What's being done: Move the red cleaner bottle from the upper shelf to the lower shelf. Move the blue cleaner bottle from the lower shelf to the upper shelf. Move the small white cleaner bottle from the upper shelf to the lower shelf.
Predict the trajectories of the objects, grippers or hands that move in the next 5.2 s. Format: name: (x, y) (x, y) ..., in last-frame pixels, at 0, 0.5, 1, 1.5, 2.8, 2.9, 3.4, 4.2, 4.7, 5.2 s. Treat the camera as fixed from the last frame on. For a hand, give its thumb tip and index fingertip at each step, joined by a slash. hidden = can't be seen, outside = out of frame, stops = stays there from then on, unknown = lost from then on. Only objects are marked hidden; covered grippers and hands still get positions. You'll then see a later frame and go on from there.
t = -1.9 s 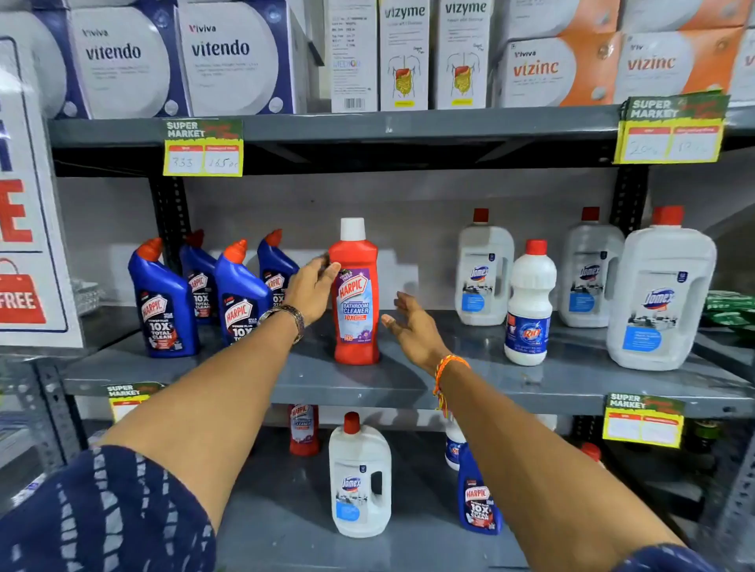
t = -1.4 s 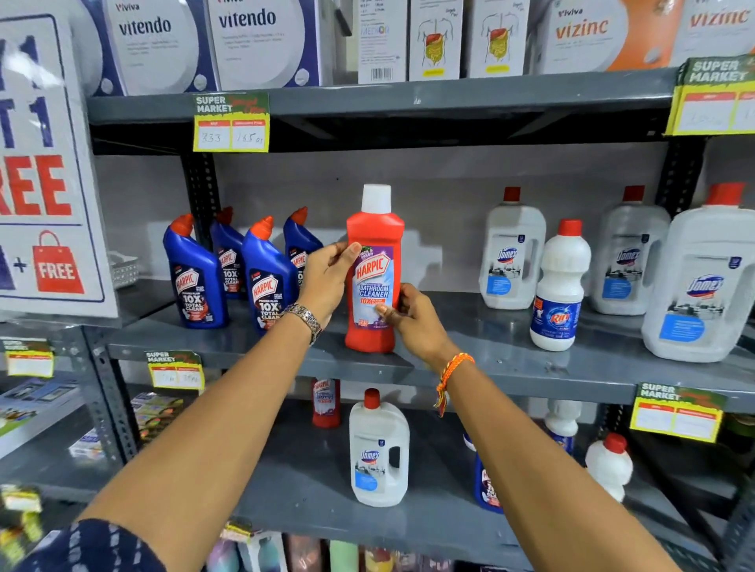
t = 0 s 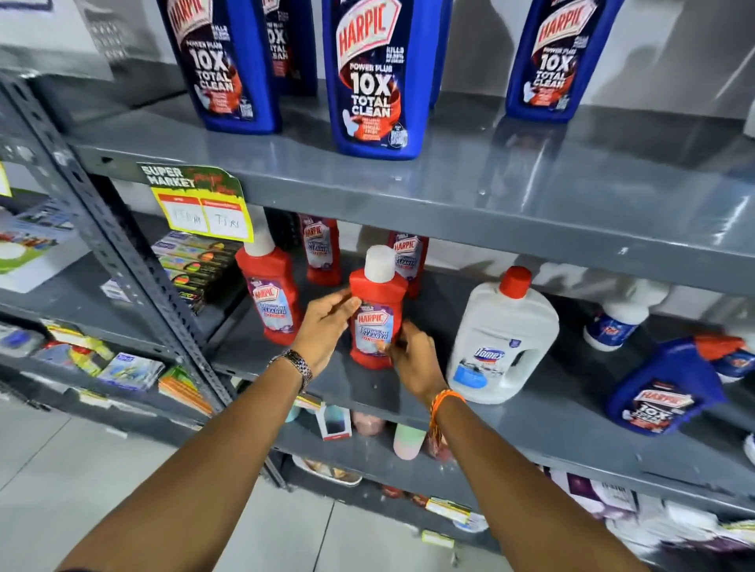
blue Harpic bottle with orange cap: (664, 387) (664, 387) (664, 387) (664, 387) outside outside (638, 73) (579, 75) (536, 92) (536, 92)
left hand: (356, 304)/(364, 294) (356, 308)/(360, 293) (418, 385)/(415, 375) (613, 446)/(592, 393) outside outside (581, 162)/(632, 62) (552, 159)/(582, 45) outside outside
right hand: (387, 347)/(388, 328) (383, 355)/(391, 329) (532, 425)/(536, 395) (727, 402)/(738, 380) outside outside outside (654, 123)/(659, 79) outside outside

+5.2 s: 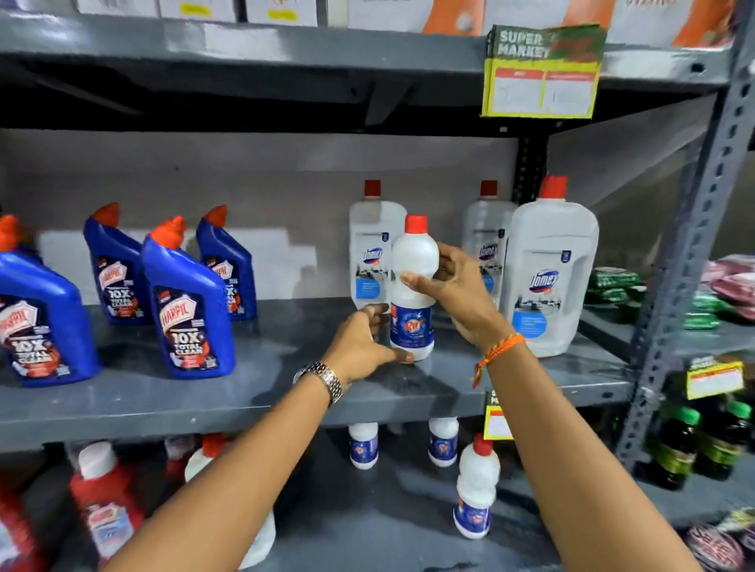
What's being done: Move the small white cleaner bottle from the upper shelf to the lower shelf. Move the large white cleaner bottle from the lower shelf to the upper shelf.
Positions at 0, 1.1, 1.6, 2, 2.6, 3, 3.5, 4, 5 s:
small white bottle with red cap: (413, 289) (393, 503) (379, 492) (376, 491) (361, 503) (361, 503) (361, 503) (361, 503) hidden
large white Domex bottle: (222, 486) (222, 486) (222, 486) (222, 486) (222, 486) (229, 492) (233, 553) (316, 420) (387, 282)
left hand: (414, 362)/(392, 318) outside/(381, 515) (374, 548)/(366, 508) (372, 552)/(367, 509) outside/(187, 550) (246, 563)/(217, 520) outside (347, 506)/(295, 436) (385, 358)/(365, 303)
right hand: (401, 282)/(422, 257) (387, 528)/(399, 459) (375, 508)/(385, 459) (370, 511)/(383, 457) (266, 475)/(283, 432) (243, 494)/(256, 470) (257, 547)/(262, 508) (356, 401)/(348, 359) (409, 332)/(413, 308)

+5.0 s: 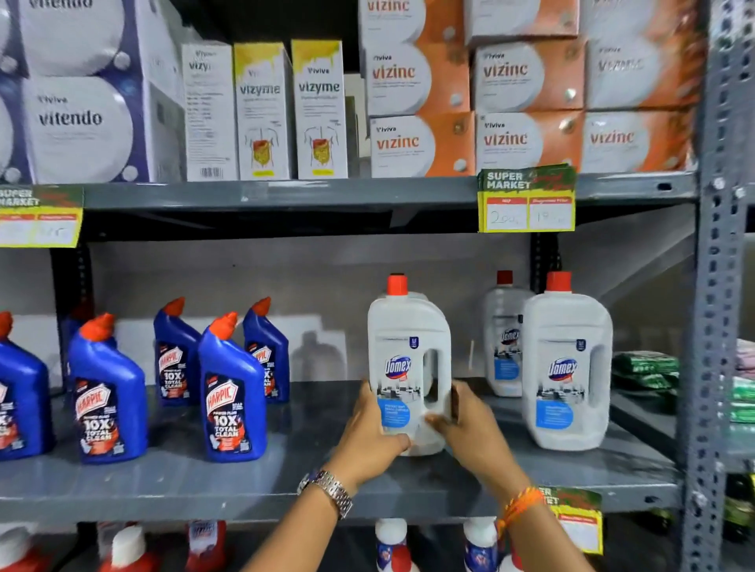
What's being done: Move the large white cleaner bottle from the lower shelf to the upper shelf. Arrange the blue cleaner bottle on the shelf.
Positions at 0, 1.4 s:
left hand: (407, 445)/(388, 388) (216, 448)/(222, 408)
right hand: (430, 418)/(434, 393) (258, 428)/(264, 405)

